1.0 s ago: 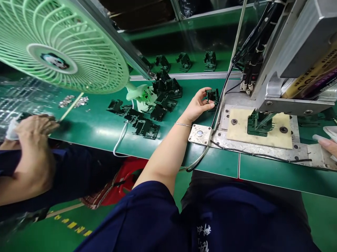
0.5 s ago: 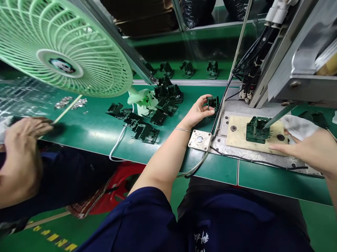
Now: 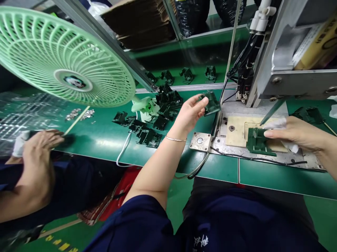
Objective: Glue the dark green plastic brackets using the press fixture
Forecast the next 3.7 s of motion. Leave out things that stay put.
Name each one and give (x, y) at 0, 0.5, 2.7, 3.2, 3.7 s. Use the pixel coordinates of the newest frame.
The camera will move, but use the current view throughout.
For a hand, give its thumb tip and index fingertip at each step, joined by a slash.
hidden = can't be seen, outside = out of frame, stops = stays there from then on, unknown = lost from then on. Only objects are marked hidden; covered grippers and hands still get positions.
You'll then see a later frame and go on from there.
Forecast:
dark green plastic bracket: (272, 154) (294, 189) hidden hidden hidden
dark green plastic bracket: (210, 103) (253, 132) (235, 143) stops
left hand: (210, 100)/(206, 98) (267, 141)/(254, 125) unknown

